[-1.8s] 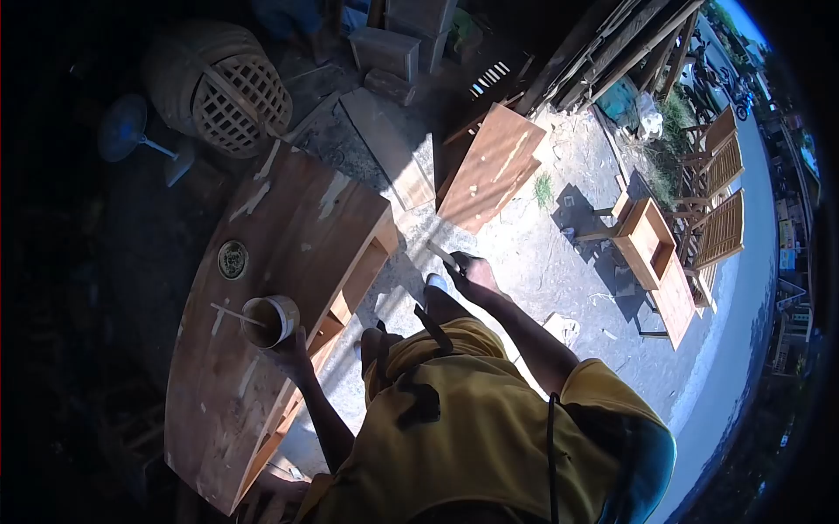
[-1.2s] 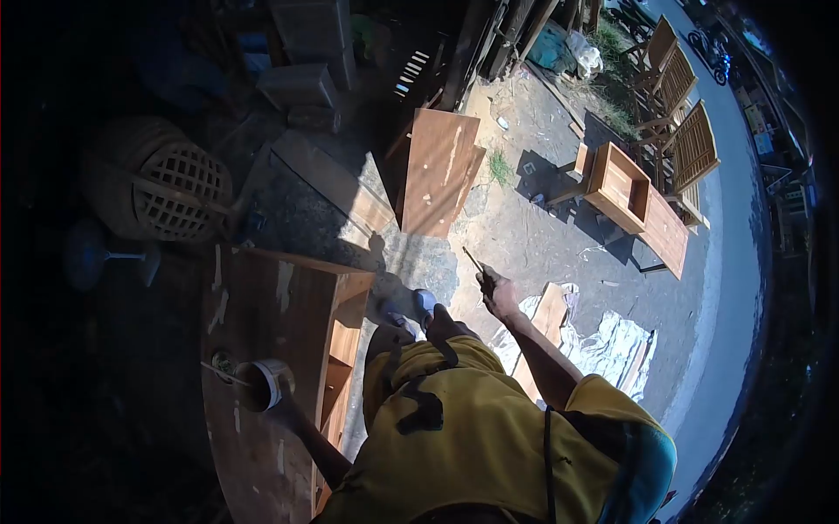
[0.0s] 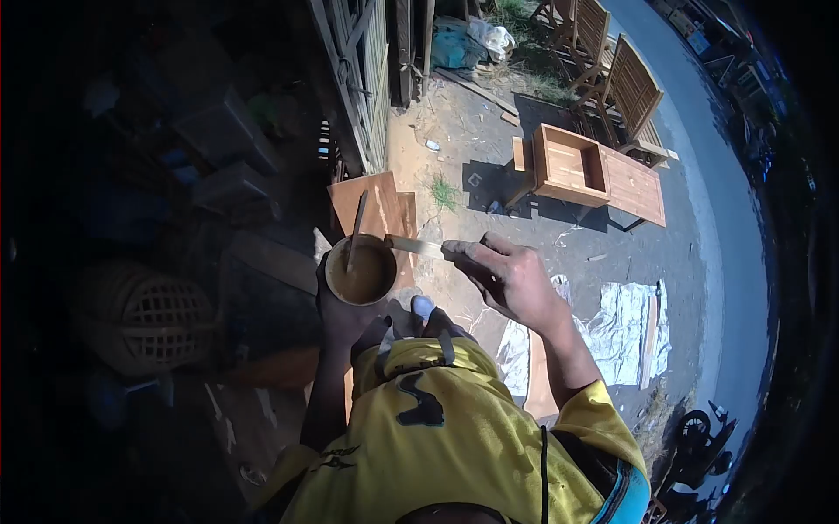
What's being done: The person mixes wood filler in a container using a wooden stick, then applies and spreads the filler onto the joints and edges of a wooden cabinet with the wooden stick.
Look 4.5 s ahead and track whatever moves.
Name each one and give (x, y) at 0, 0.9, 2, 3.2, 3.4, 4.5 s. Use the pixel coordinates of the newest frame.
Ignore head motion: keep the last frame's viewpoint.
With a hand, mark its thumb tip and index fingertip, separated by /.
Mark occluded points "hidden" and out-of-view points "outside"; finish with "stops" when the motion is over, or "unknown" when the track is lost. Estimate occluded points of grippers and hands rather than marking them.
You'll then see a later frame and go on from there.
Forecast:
open can of wood filler with thin stirrer: (361, 270) (355, 257) (344, 250) (252, 312) (231, 346) (277, 467)
flat wooden spreading stick: (426, 249) (365, 259) (352, 243) (271, 274) (240, 290) (162, 321)
left hand: (386, 296)/(345, 254) (380, 275)/(317, 242) (369, 264)/(307, 240) (276, 313)/(235, 318) (251, 340)/(219, 359) (304, 428)/(332, 449)
right hand: (465, 273)/(454, 250) (400, 248)/(379, 242) (383, 226)/(357, 231) (279, 268)/(284, 280) (247, 286)/(247, 294) (159, 314)/(167, 312)

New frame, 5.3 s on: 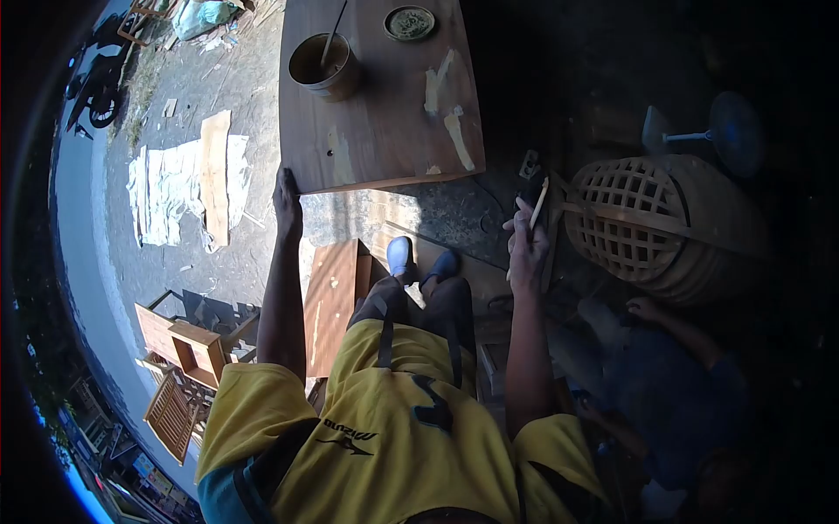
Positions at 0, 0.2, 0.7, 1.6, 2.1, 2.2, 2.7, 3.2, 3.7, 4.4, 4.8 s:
flat wooden spreading stick: (536, 212) (520, 173) (492, 186) (420, 181) (432, 183) (425, 180) (444, 192) (439, 182) (427, 178) (426, 185) (438, 182)
left hand: (280, 174)/(285, 164) (283, 171)/(285, 162) (278, 197)/(289, 166) (278, 193)/(290, 161) stops
right hand: (520, 215)/(516, 202) (505, 175)/(504, 161) (487, 204)/(499, 175) (422, 193)/(425, 187) (438, 193)/(436, 187) (434, 192)/(431, 187) (450, 203)/(448, 191) (451, 194)/(445, 177) (439, 186)/(432, 172) (443, 198)/(429, 191) (451, 195)/(444, 189)

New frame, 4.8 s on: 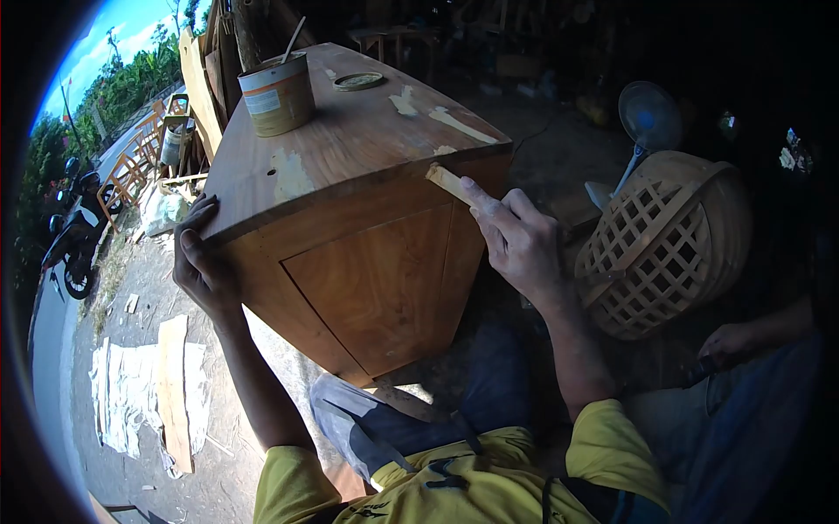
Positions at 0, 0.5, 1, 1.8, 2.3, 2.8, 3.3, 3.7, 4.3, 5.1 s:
flat wooden spreading stick: (455, 186) (472, 194) (470, 190) (487, 185) (498, 181) (508, 177) (477, 182) (476, 209) (456, 198) (464, 220)
right hand: (483, 213)/(470, 181) (473, 226)/(478, 192) (467, 225)/(477, 188) (485, 216)/(498, 181) (493, 209)/(509, 178) (501, 207)/(521, 177) (475, 217)/(487, 183) (465, 240)/(482, 203) (456, 237)/(464, 192) (449, 243)/(469, 209)

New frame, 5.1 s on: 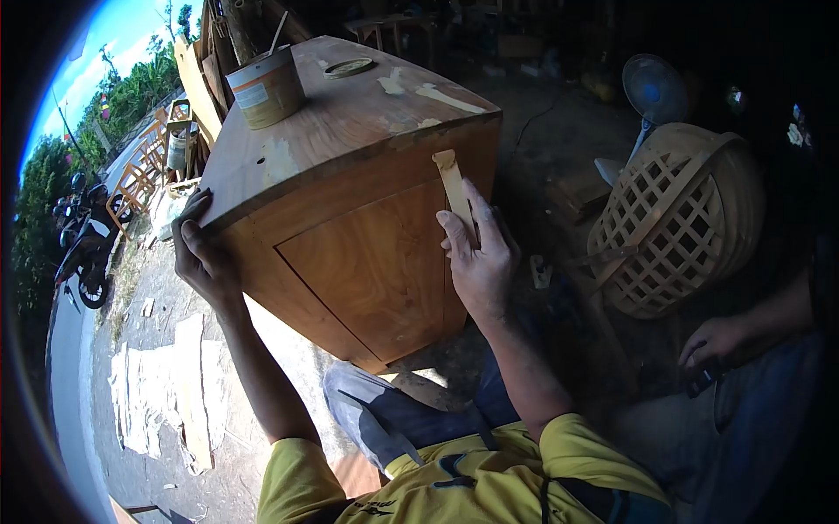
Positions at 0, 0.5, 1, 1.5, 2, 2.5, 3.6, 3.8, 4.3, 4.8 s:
open can of wood filler with thin stirrer: (266, 89) (266, 89) (266, 89) (266, 89) (266, 89) (266, 89) (172, 227) (301, 351) (409, 353) (428, 354)
flat wooden spreading stick: (456, 193) (421, 175) (437, 162) (466, 159) (494, 155) (508, 159) (522, 237) (521, 237) (419, 349) (438, 344)
left hand: (182, 227)/(203, 199) (183, 229)/(205, 198) (184, 226)/(205, 196) (179, 229)/(202, 199) (174, 230)/(197, 202) (251, 88)/(206, 85) (160, 289)/(154, 213) (341, 393)/(265, 329) (441, 377)/(368, 336) (455, 373)/(392, 339)
right hand: (442, 218)/(461, 181) (420, 215)/(425, 173) (438, 203)/(447, 161) (464, 204)/(474, 160) (493, 190)/(504, 152) (506, 188)/(515, 152) (527, 251)/(511, 221) (532, 256)/(523, 229) (448, 347)/(430, 339) (462, 341)/(451, 337)

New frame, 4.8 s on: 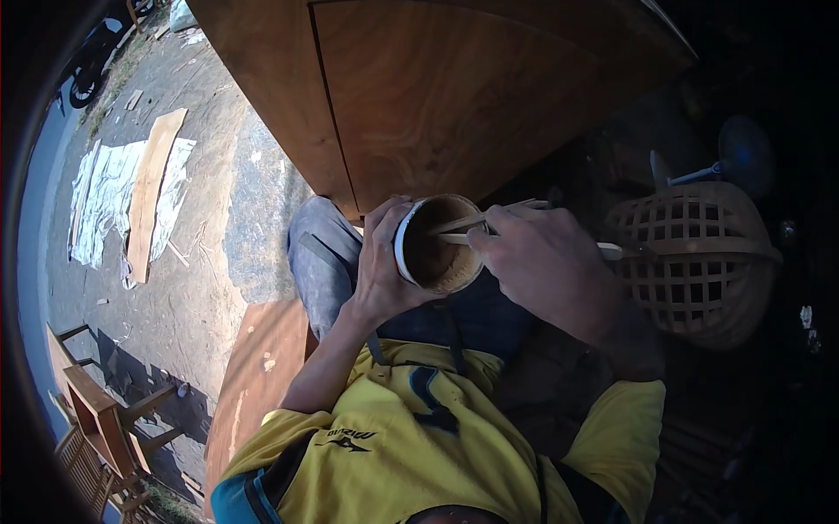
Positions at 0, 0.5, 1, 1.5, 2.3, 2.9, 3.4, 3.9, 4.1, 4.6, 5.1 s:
open can of wood filler with thin stirrer: (440, 244) (446, 244) (458, 241) (438, 220) (423, 235) stops
flat wooden spreading stick: (464, 240) (488, 255) (477, 259) (525, 222) (572, 30) (559, 11) (571, 20) (529, 12) (515, 4) outside (572, 14)
left hand: (455, 278)/(410, 205) (452, 280)/(423, 207) (461, 273)/(433, 200) (444, 261)/(417, 184) (432, 269)/(412, 212) (432, 271)/(411, 212) stops
right hand: (495, 253)/(483, 240) (515, 260)/(508, 247) (504, 260)/(497, 252) (540, 244)/(530, 216) (543, 74)/(584, 29) (520, 55)/(573, 6) (531, 62)/(583, 15) (494, 54)/(548, 1) (479, 48)/outside (489, 46)/outside (537, 65)/(594, 16)

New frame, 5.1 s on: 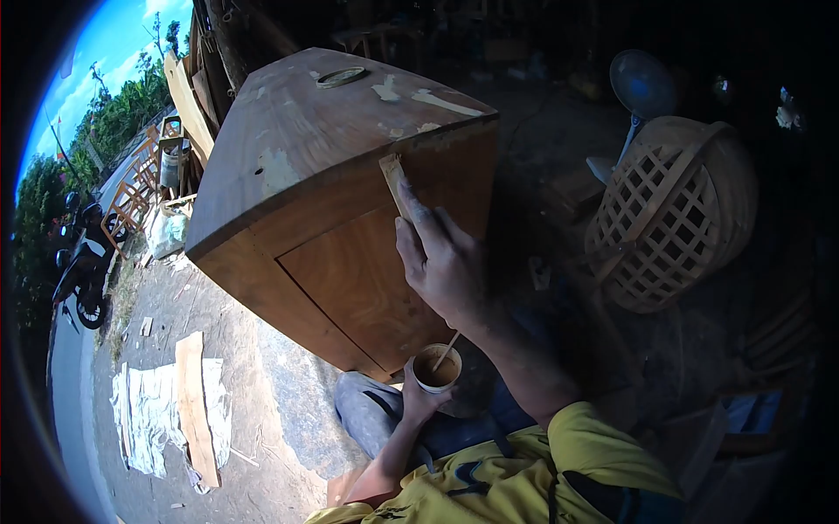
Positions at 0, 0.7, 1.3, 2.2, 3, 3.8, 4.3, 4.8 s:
open can of wood filler with thin stirrer: (437, 367) (437, 366) (447, 359) (455, 363) (449, 357) (439, 365) stops
flat wooden spreading stick: (397, 187) (472, 233) (501, 353) (471, 364) (475, 353) (353, 230) (352, 217) (326, 226)
right hand: (403, 230)/(405, 181) (483, 254)/(476, 230) (517, 355)/(491, 352) (481, 364)/(477, 360) (489, 348)/(483, 343) (364, 264)/(360, 221) (363, 251)/(356, 206) (336, 260)/(326, 219)

